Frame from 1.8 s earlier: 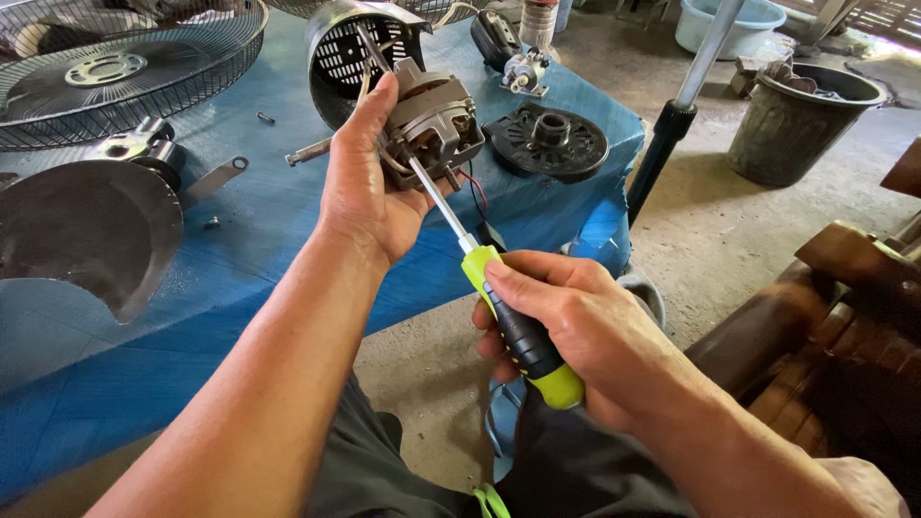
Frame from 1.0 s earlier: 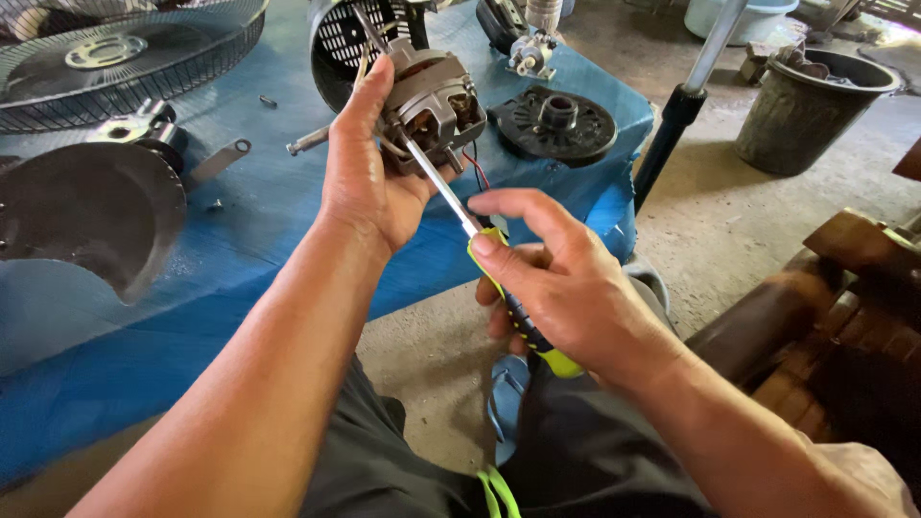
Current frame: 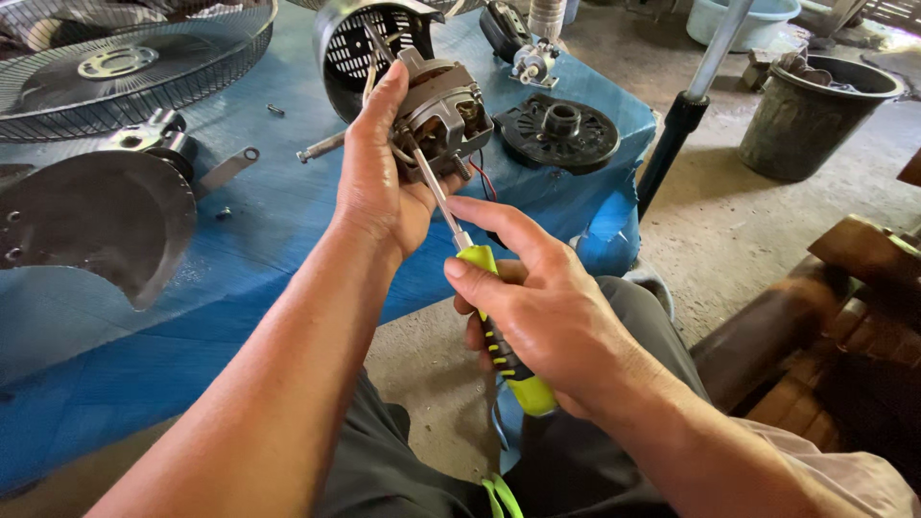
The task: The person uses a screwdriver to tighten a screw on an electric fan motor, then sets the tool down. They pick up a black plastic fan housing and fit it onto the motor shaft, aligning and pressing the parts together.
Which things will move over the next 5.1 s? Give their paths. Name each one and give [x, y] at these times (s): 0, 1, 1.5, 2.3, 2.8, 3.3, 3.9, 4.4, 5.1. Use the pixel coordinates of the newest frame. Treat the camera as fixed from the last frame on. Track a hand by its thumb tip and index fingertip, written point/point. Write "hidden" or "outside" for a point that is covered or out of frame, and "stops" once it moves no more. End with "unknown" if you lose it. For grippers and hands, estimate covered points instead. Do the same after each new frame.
green and black screwdriver: [479, 268] [487, 261] [482, 262] [480, 242] [490, 237] [485, 241] [485, 244] [513, 259] [654, 179]
metal fan motor: [436, 115] [434, 112] [439, 114] [432, 108] [433, 106] [433, 111] [435, 111] [454, 118] [470, 136]
black vented plastic fan housing: [370, 50] [372, 36] [368, 42] [376, 38] [374, 32] [375, 32] [369, 49] [373, 67] [401, 61]
left hand: [392, 68]/[430, 76] [380, 52]/[431, 63] [400, 61]/[442, 67] [380, 47]/[430, 62] [385, 50]/[426, 66] [385, 52]/[424, 64] [385, 61]/[426, 66] [403, 60]/[444, 67] [415, 69]/[452, 74]
right hand: [452, 273]/[447, 213] [451, 268]/[468, 258] [460, 245]/[466, 244] [464, 256]/[462, 203] [469, 264]/[468, 192] [456, 255]/[452, 167] [463, 267]/[459, 181] [481, 276]/[475, 187] [609, 177]/[623, 167]

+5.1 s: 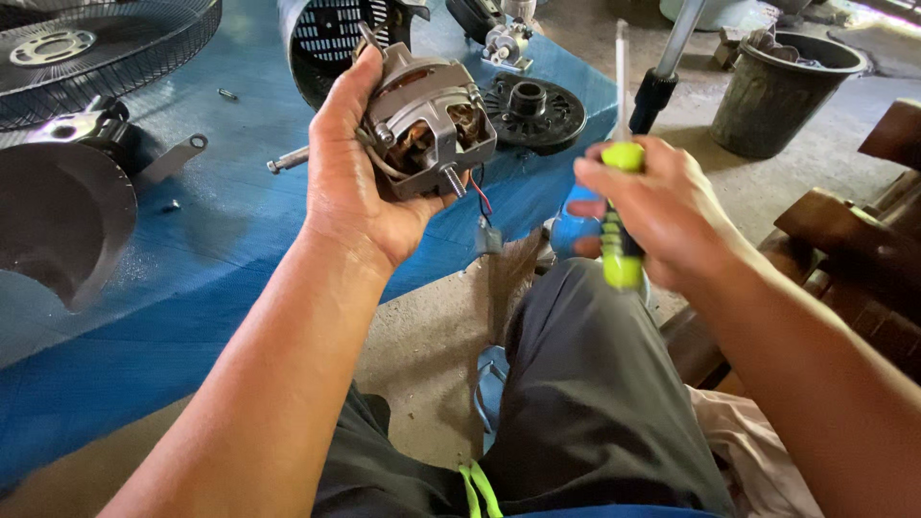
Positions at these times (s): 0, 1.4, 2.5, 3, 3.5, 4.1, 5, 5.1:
green and black screwdriver: [622, 165] [632, 233] [566, 304] [551, 303] [545, 312] [545, 314] [532, 306] [533, 307]
metal fan motor: [429, 122] [456, 139] [464, 144] [464, 141] [470, 137] [473, 135] stops
left hand: [363, 50]/[408, 56] [409, 72]/[436, 85] [421, 75]/[440, 90] [426, 72]/[449, 88] [426, 70]/[444, 85] [435, 66]/[447, 91] [430, 64]/[443, 84] [430, 69]/[438, 89]
right hand: [576, 164]/[591, 152] [594, 246]/[616, 246] [567, 348]/[573, 296] [551, 363]/[561, 280] [544, 370]/[555, 292] [539, 372]/[561, 296] [529, 353]/[537, 275] [522, 347]/[524, 272]

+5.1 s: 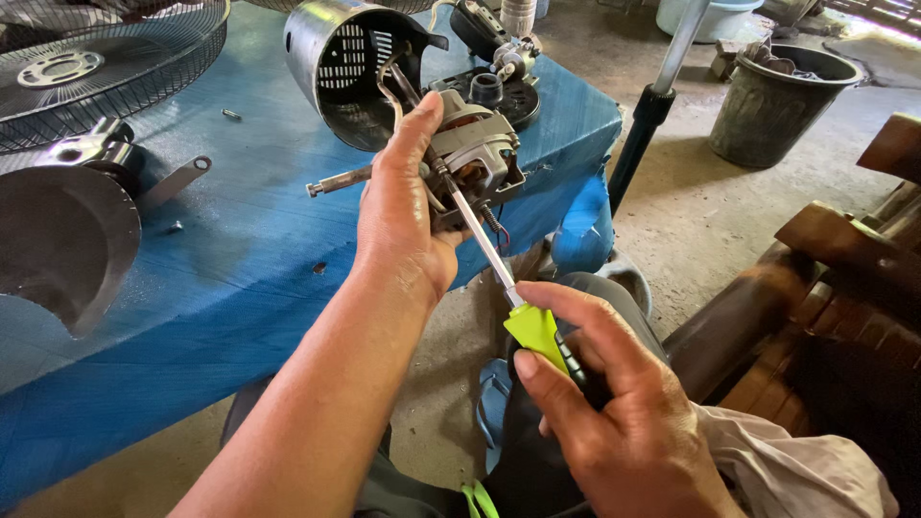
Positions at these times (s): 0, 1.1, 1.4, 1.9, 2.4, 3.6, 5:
green and black screwdriver: [532, 328] [514, 336] [520, 329] [518, 331] [511, 337] [507, 338] [508, 328]
left hand: [429, 103]/[436, 119] [425, 90]/[457, 113] [418, 103]/[451, 118] [417, 88]/[461, 111] [420, 100]/[457, 124] [423, 103]/[450, 126] [429, 108]/[454, 123]
right hand: [523, 369]/[523, 294] [509, 360]/[513, 354] [508, 367]/[538, 333] [512, 394]/[546, 319] [539, 363]/[517, 337] [520, 344]/[507, 303] [492, 355]/[494, 293]

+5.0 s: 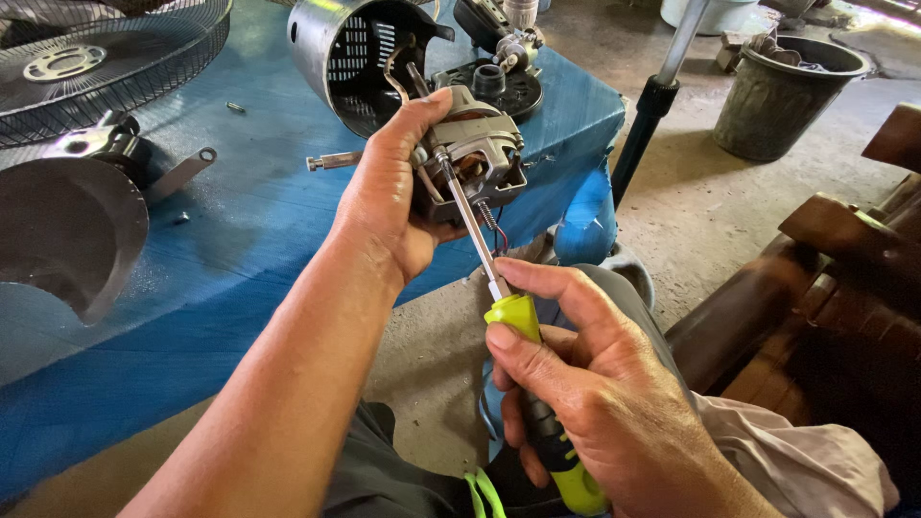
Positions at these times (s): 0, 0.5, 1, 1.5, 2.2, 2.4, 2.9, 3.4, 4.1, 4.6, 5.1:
green and black screwdriver: [514, 319] [509, 323] [509, 320] [505, 321] [505, 328] [506, 328] [506, 327] [503, 326] [501, 326] [533, 344] [575, 300]
left hand: [435, 98]/[460, 114] [440, 98]/[464, 120] [441, 103]/[463, 124] [438, 103]/[462, 124] [442, 103]/[472, 124] [442, 101]/[473, 125] [438, 103]/[467, 122] [436, 101]/[467, 120] [432, 105]/[465, 123] [442, 108]/[473, 128] [436, 100]/[457, 118]
right hand: [498, 346]/[500, 284] [494, 343]/[495, 286] [498, 335]/[496, 281] [499, 332]/[493, 281] [498, 340]/[493, 288] [493, 349]/[493, 291] [496, 337]/[491, 290] [497, 333]/[487, 287] [495, 333]/[486, 286] [524, 373]/[516, 304] [576, 319]/[556, 305]

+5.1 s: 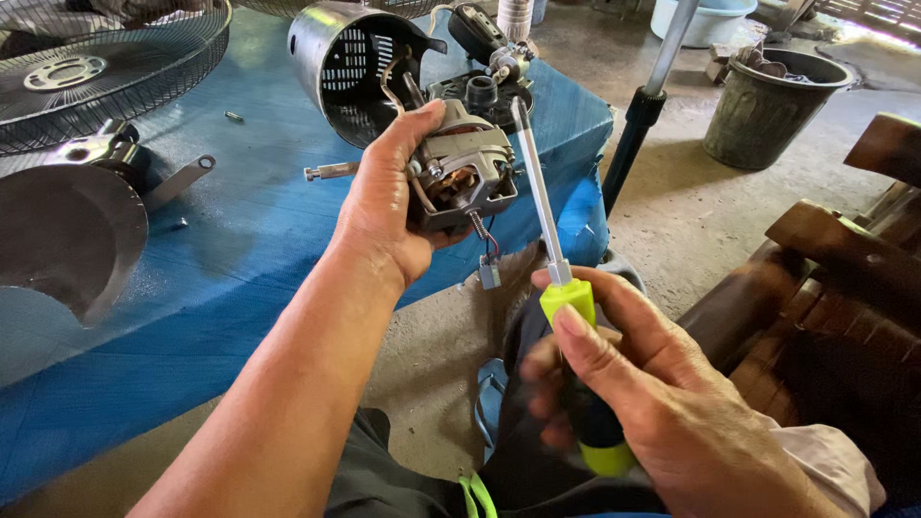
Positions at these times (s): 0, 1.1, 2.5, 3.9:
green and black screwdriver: [568, 302] [531, 338] [533, 313] [513, 328]
left hand: [430, 106]/[452, 124] [409, 80]/[447, 105] [428, 86]/[456, 106] [420, 88]/[455, 113]
right hand: [568, 320]/[549, 307] [523, 383]/[541, 350] [522, 344]/[549, 301] [494, 362]/[509, 296]

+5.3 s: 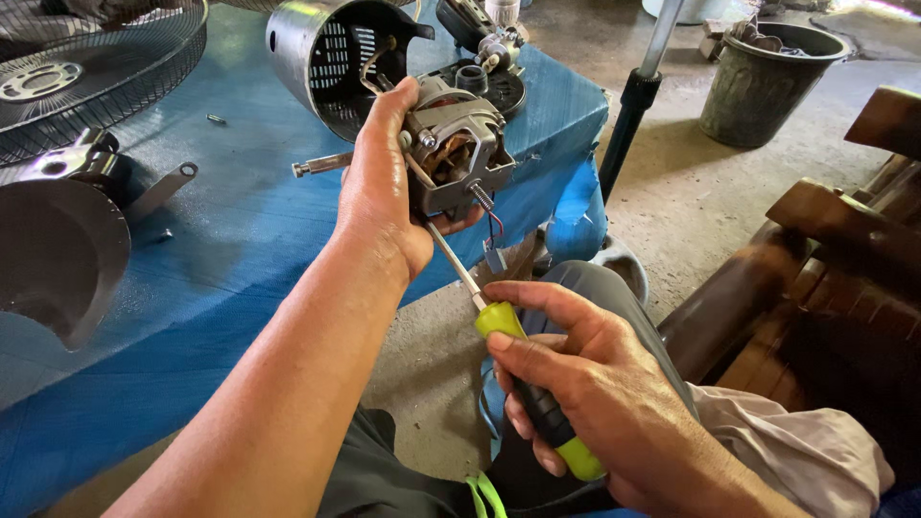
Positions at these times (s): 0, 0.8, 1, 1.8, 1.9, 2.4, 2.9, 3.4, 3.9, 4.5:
green and black screwdriver: [501, 325] [494, 333] [497, 332] [495, 331] [495, 330] [496, 329] [495, 326] [495, 329] [526, 342] [538, 291]
right hand: [495, 344]/[487, 305] [487, 348]/[482, 309] [480, 372]/[491, 326] [480, 363]/[490, 316] [477, 362]/[488, 313] [472, 389]/[489, 315] [483, 381]/[490, 305] [485, 386]/[492, 309] [519, 405]/[523, 321] [527, 351]/[530, 273]

